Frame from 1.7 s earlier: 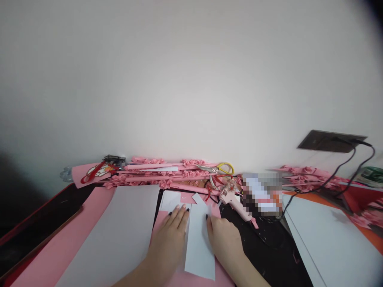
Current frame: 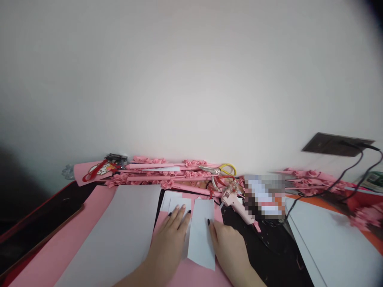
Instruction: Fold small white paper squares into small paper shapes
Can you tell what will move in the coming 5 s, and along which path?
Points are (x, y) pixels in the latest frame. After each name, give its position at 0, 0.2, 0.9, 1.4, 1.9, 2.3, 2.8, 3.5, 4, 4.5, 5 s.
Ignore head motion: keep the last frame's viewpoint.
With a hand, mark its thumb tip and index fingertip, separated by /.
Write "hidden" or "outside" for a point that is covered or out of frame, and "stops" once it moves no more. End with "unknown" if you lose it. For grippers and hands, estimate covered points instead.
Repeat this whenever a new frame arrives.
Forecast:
white paper sheet: (202, 234) (202, 234) (203, 229) (204, 232) (205, 233) (206, 233) (215, 227) (214, 227) (216, 225) (216, 226) (218, 222)
left hand: (175, 229)/(191, 214) (175, 230)/(190, 214) (173, 231)/(190, 214) (174, 230)/(190, 213) (174, 231)/(189, 214) (174, 230)/(189, 214) (176, 230)/(189, 214) (182, 240)/(189, 203) (179, 224)/(180, 193) (179, 228)/(180, 191) (181, 230)/(181, 191)
right hand: (214, 224)/(214, 235) (215, 226)/(215, 237) (216, 231)/(215, 246) (218, 239)/(216, 249) (218, 237)/(217, 252) (217, 236)/(219, 255) (221, 231)/(226, 249) (221, 226)/(225, 244) (225, 225)/(221, 215) (224, 224)/(219, 215) (228, 226)/(223, 214)

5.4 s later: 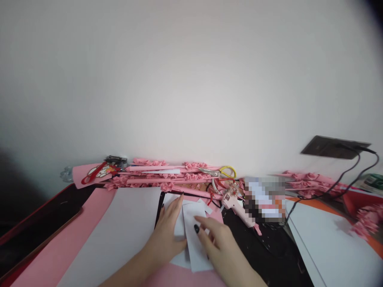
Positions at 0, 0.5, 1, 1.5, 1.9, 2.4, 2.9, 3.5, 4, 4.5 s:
white paper sheet: (197, 235) (199, 236) (194, 228) (189, 235) (189, 234) (191, 228) (196, 225) (197, 213) (195, 218) (195, 217)
left hand: (184, 234)/(183, 197) (188, 235)/(185, 199) (177, 232)/(176, 196) (181, 216)/(176, 199) (180, 228)/(179, 201) (183, 223)/(180, 198) (190, 224)/(192, 203) (185, 220)/(191, 214) (187, 225)/(191, 217) (188, 222)/(192, 207)
right hand: (202, 229)/(194, 218) (209, 229)/(209, 226) (208, 227)/(206, 228) (206, 228)/(203, 230) (206, 222)/(205, 219) (205, 220)/(210, 230) (205, 218)/(210, 229) (209, 217)/(208, 222) (209, 224)/(210, 216) (206, 230)/(196, 216)

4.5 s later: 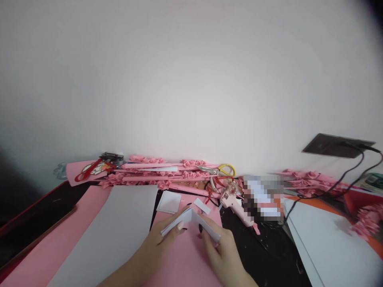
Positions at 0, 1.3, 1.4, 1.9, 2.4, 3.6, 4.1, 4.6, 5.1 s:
white paper sheet: (191, 217) (184, 226) (184, 228) (187, 229) (189, 227) (178, 229) (194, 243) (199, 227) (197, 230)
left hand: (184, 222)/(189, 206) (184, 224)/(179, 248) (179, 218)/(187, 231) (175, 212)/(187, 208) (178, 212)/(185, 203) (175, 216)/(177, 224) (178, 220)/(182, 229) (185, 233)/(189, 207) (184, 230)/(191, 209)
right hand: (203, 230)/(193, 216) (197, 230)/(188, 234) (197, 228)/(189, 230) (201, 223)/(190, 226) (202, 221)/(193, 229) (215, 218)/(213, 226) (204, 223)/(202, 235) (209, 213)/(207, 225) (208, 215)/(206, 229)

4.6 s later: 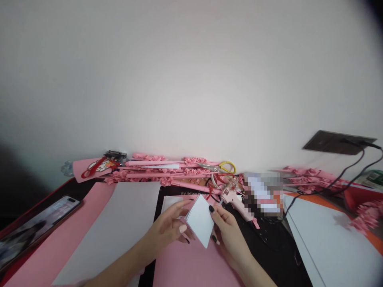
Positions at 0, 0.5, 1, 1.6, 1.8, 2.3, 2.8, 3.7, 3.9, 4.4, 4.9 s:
white paper sheet: (200, 221) (199, 224) (200, 223) (193, 231) (190, 237) (187, 227) (195, 220) (192, 218) (192, 225) (193, 231) (195, 234)
left hand: (188, 226)/(191, 202) (187, 222)/(193, 204) (187, 226)/(193, 205) (191, 227)/(192, 203) (191, 231)/(193, 204) (182, 220)/(187, 201) (186, 220)/(184, 199) (179, 213)/(186, 207) (178, 212)/(183, 208) (183, 224)/(191, 216) (184, 224)/(191, 216)
right hand: (210, 208)/(208, 219) (209, 210)/(208, 223) (210, 209)/(207, 222) (200, 217)/(197, 220) (196, 229)/(194, 211) (201, 234)/(192, 213) (210, 211)/(206, 205) (210, 217)/(206, 208) (212, 215)/(209, 219) (208, 214)/(205, 218) (208, 220)/(209, 227)

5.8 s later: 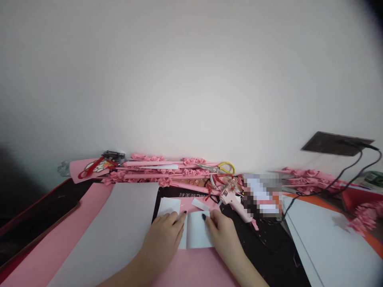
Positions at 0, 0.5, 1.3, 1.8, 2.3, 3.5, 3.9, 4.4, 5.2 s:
white paper sheet: (195, 230) (195, 228) (201, 232) (207, 221) (180, 230) (177, 237) (182, 214) (184, 213) (199, 196)
left hand: (181, 224)/(187, 215) (179, 224)/(186, 213) (173, 227)/(185, 214) (171, 215)/(180, 198) (171, 217)/(177, 199) (168, 220)/(176, 199) (172, 207)/(169, 189) (176, 210)/(180, 204) (173, 220)/(178, 205)
right hand: (209, 217)/(210, 226) (211, 220)/(211, 225) (218, 227)/(216, 236) (217, 211)/(223, 224) (195, 222)/(190, 216) (183, 234)/(182, 213) (191, 215)/(186, 213) (194, 212)/(192, 216) (206, 199)/(204, 203)

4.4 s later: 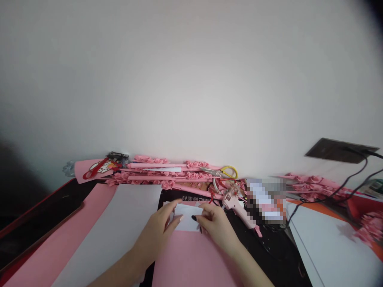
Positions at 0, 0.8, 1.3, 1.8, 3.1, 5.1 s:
white paper sheet: (187, 218) (203, 200) (193, 218) (189, 220) (180, 221) (178, 219)
stack of small white paper squares: (170, 207) (175, 214) (176, 202) (184, 209) (178, 219) (175, 217)
left hand: (179, 214)/(183, 208) (176, 224)/(181, 209) (169, 205)/(177, 195) (176, 222)/(190, 213) (182, 229)/(190, 218) (201, 239)/(215, 235)
right hand: (197, 217)/(196, 220) (209, 203)/(207, 207) (197, 215)/(195, 216) (197, 211)/(191, 214) (233, 215)/(239, 231) (237, 181)/(233, 185)

